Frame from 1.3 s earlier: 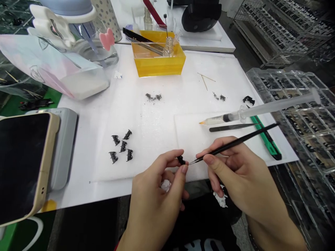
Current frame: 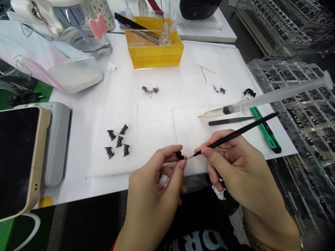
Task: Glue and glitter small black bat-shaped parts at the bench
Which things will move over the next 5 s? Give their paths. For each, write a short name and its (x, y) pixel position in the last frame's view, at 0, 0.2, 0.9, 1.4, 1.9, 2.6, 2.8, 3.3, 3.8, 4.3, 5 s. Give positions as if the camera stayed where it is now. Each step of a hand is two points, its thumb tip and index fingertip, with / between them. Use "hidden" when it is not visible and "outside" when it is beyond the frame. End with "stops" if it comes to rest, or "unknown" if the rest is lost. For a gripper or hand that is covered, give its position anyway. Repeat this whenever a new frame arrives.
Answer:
long thin black pointed tool: (234, 135) (235, 134) (245, 134) (245, 139) (244, 139) (239, 137) (238, 136) (235, 135) stops
left hand: (186, 161)/(184, 150) (188, 163)/(185, 151) (188, 158)/(176, 151) (186, 157)/(175, 153) (186, 156)/(175, 154) (186, 160)/(176, 154) (186, 159)/(176, 154) (185, 160)/(176, 155) stops
right hand: (202, 146)/(208, 146) (203, 146)/(208, 146) (204, 143)/(213, 141) (192, 148)/(205, 143) (192, 149)/(205, 145) (195, 145)/(206, 143) (195, 145)/(204, 143) (195, 144)/(205, 144) (198, 144)/(204, 141) (199, 146)/(205, 144) (196, 146)/(203, 145)

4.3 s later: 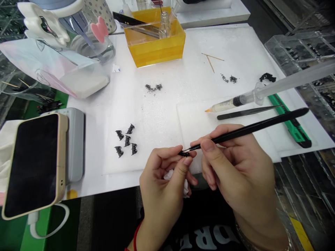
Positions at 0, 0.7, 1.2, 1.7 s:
right hand: (205, 144)/(212, 140) (202, 143)/(210, 141) (212, 142)/(214, 141) (209, 144)/(213, 142)

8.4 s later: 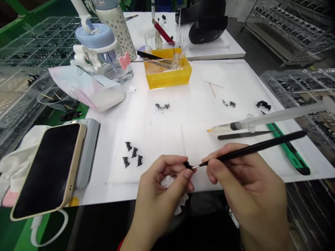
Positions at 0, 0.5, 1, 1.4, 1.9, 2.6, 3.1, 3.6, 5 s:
long thin black pointed tool: (251, 149) (250, 147) (252, 147) (253, 146) (248, 146) (249, 148) (306, 48) (183, 82) (181, 83)
small black bat-shaped part: (188, 166) (189, 167) (189, 167) (189, 167) (190, 168) (191, 169) (193, 156) (192, 156) (198, 160)
crumpled white tissue: (169, 183) (169, 183) (169, 182) (169, 182) (169, 182) (169, 183) (172, 170) (174, 168) (179, 172)
left hand: (192, 169)/(188, 163) (194, 170)/(190, 164) (194, 170)/(191, 165) (194, 169)/(191, 164) (193, 171)/(190, 166) (192, 171)/(191, 167) (196, 160)/(195, 156) (193, 159)/(195, 156) (197, 163)/(201, 158)
right hand: (211, 163)/(217, 157) (210, 162)/(215, 157) (208, 162)/(214, 157) (213, 161)/(218, 156) (211, 162)/(214, 158) (216, 164)/(220, 160) (247, 60)/(244, 79) (169, 100)/(172, 94) (167, 102)/(171, 96)

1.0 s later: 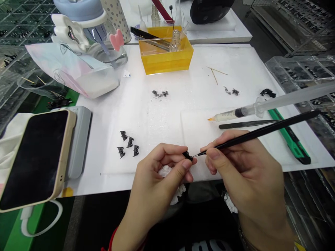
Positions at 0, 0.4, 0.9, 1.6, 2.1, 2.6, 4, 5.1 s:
long thin black pointed tool: (258, 133) (259, 132) (254, 132) (254, 134) outside (182, 63) (179, 65) (178, 65)
small black bat-shaped part: (187, 156) (188, 156) (188, 157) (189, 158) (192, 145) (191, 145) (197, 149) (197, 149)
crumpled white tissue: (166, 172) (165, 172) (166, 172) (166, 172) (170, 160) (171, 158) (177, 161) (178, 162)
left hand: (192, 159)/(189, 154) (193, 159)/(189, 154) (191, 160)/(188, 155) (191, 160)/(189, 156) (195, 149)/(195, 144) (192, 148)/(194, 144) (196, 152)/(200, 147) (196, 152)/(202, 147)
right hand: (208, 150)/(215, 145) (213, 149)/(219, 143) (211, 151)/(215, 146) (217, 153)/(221, 148) (259, 31)/(253, 55) (166, 86)/(170, 79) (164, 88)/(168, 81) (165, 88)/(167, 81)

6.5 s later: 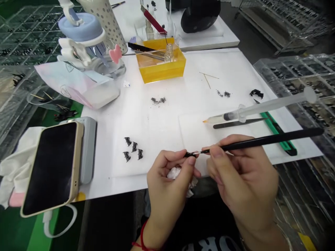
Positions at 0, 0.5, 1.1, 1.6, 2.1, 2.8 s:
long thin black pointed tool: (259, 142) (256, 142) (255, 141) (247, 136) (244, 135) (241, 134)
right hand: (215, 150)/(222, 144) (207, 151)/(214, 146) (206, 152)/(213, 147) (209, 148)/(214, 143) (209, 146)/(213, 142) (212, 147)/(217, 142)

